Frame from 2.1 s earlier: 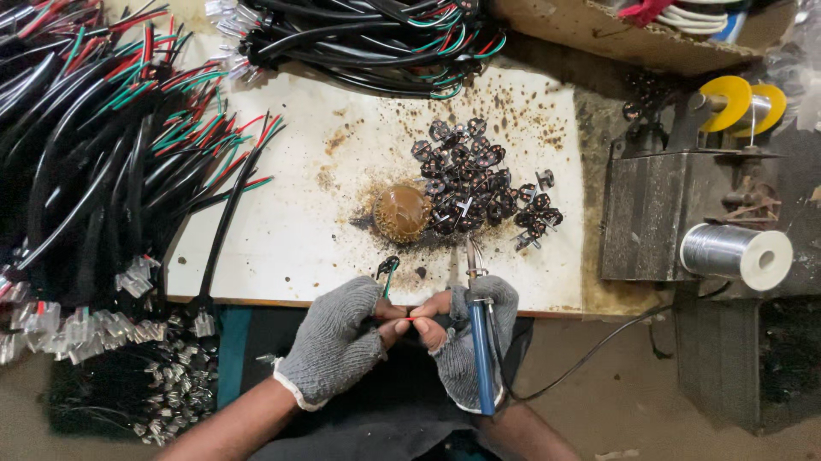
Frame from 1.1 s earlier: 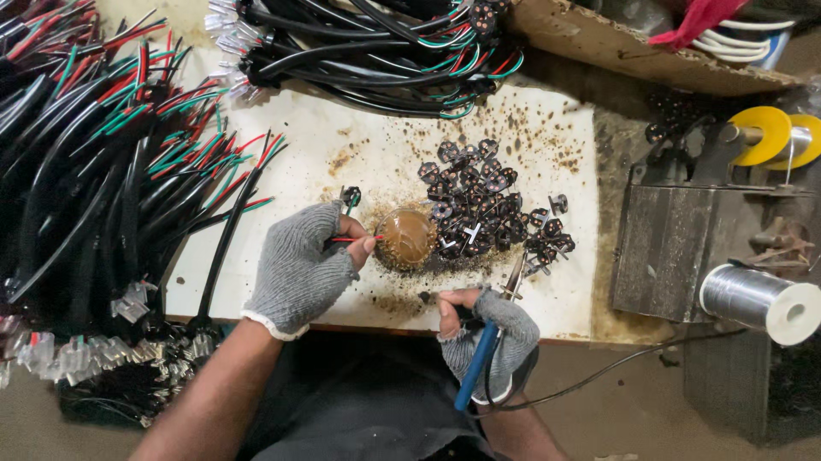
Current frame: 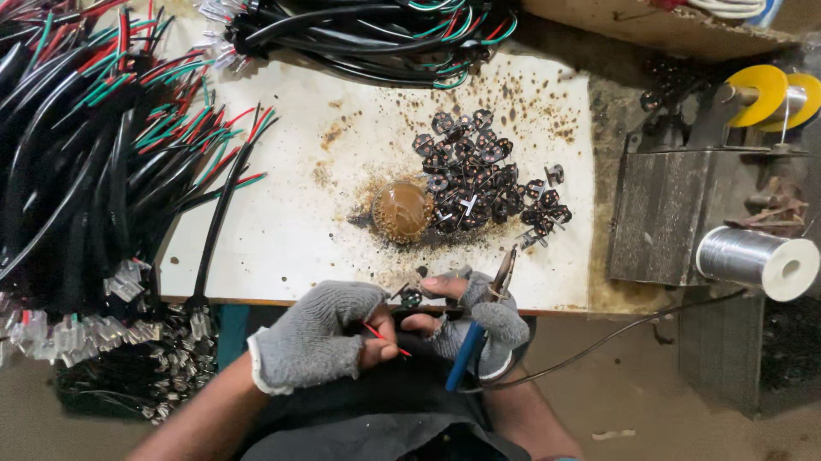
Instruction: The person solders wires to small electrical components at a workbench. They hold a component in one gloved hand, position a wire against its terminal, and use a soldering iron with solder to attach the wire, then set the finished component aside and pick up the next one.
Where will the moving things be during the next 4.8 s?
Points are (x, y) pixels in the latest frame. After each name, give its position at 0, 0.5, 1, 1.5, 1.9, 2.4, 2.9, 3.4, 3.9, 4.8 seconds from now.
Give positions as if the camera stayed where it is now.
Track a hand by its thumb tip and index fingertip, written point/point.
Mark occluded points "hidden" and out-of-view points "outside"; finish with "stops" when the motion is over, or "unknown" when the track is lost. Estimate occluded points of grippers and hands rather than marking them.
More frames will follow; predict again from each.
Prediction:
blue-handled soldering iron: (481, 320) (437, 310) (443, 313) (443, 312) (454, 351) (441, 355) (445, 357) (444, 356) (447, 357) (460, 301)
black cable with colored wires and round socket: (375, 320) (383, 305) (384, 287) (384, 285) (386, 284) (387, 286) (389, 286) (389, 287) (390, 286) (391, 279)
left hand: (384, 354)/(377, 347) (384, 323)/(376, 312) (379, 304)/(375, 288) (383, 293)/(378, 288) (388, 291)/(377, 291) (388, 295)/(379, 292) (392, 292)/(381, 290) (391, 296)/(381, 288) (396, 289)/(382, 288) (395, 283)/(384, 283)
right hand: (419, 317)/(434, 286) (411, 297)/(404, 285) (408, 298)/(411, 285) (403, 294)/(409, 277) (426, 343)/(431, 320) (421, 347)/(418, 330) (426, 342)/(422, 327) (422, 348)/(421, 332) (424, 347)/(421, 329) (420, 291)/(421, 270)

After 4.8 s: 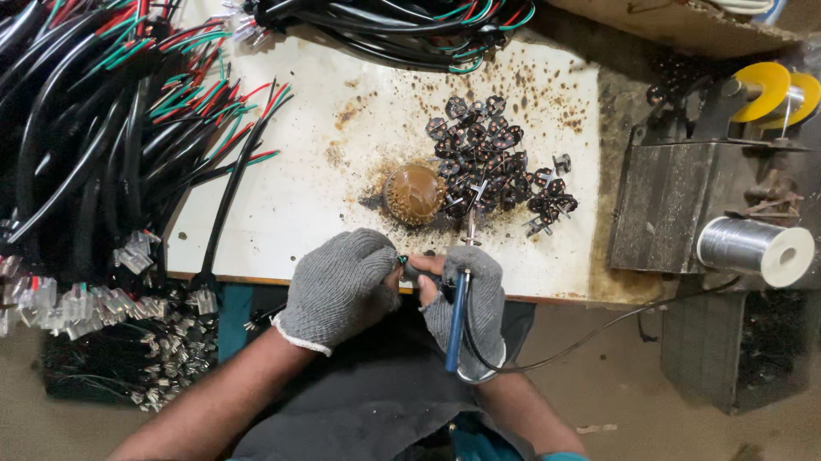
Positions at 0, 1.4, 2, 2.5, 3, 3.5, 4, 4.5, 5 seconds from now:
blue-handled soldering iron: (462, 289) (460, 299) (447, 319) (440, 319) (424, 304) (417, 308) (523, 299) (553, 256) (507, 299)
black cable with colored wires and round socket: (394, 266) (393, 269) (393, 269) (394, 259) (395, 260) (391, 259) (339, 224) hidden hidden
small round black socket component: hidden hidden hidden hidden hidden hidden hidden (528, 220) (445, 273)
left hand: (398, 271)/(387, 269) (389, 284)/(385, 271) (390, 286)/(384, 275) (396, 270)/(390, 264) (396, 262)/(392, 256) (393, 263)/(387, 257) (344, 241)/(339, 215) outside/(564, 449) (410, 316)/(410, 289)
right hand: (422, 279)/(424, 258) (423, 289)/(418, 269) (440, 289)/(411, 274) (434, 302)/(421, 274) (418, 290)/(406, 262) (412, 298)/(399, 283) (497, 262)/(502, 249) (510, 228)/(548, 220) (453, 279)/(497, 263)

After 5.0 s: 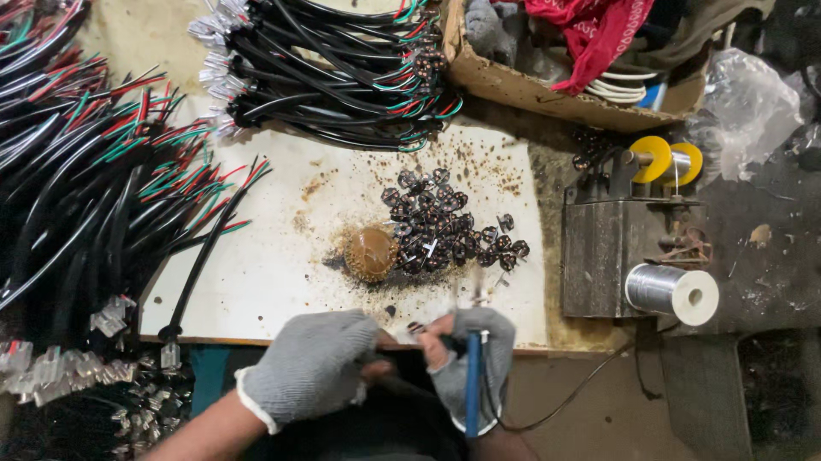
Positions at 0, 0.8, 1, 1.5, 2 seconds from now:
blue-handled soldering iron: (475, 352) (435, 367) (441, 353) (450, 358) (422, 389)
small round black socket component: (416, 329) (377, 354) (379, 346) (355, 324) (347, 311)
left hand: (383, 373)/(382, 346) (355, 388)/(363, 362) (364, 369)/(370, 348) (345, 326)/(347, 323) (345, 321)/(347, 292)
right hand: (423, 335)/(463, 318) (381, 353)/(387, 345) (386, 350)/(404, 336) (399, 339)/(396, 319) (391, 380)/(396, 362)

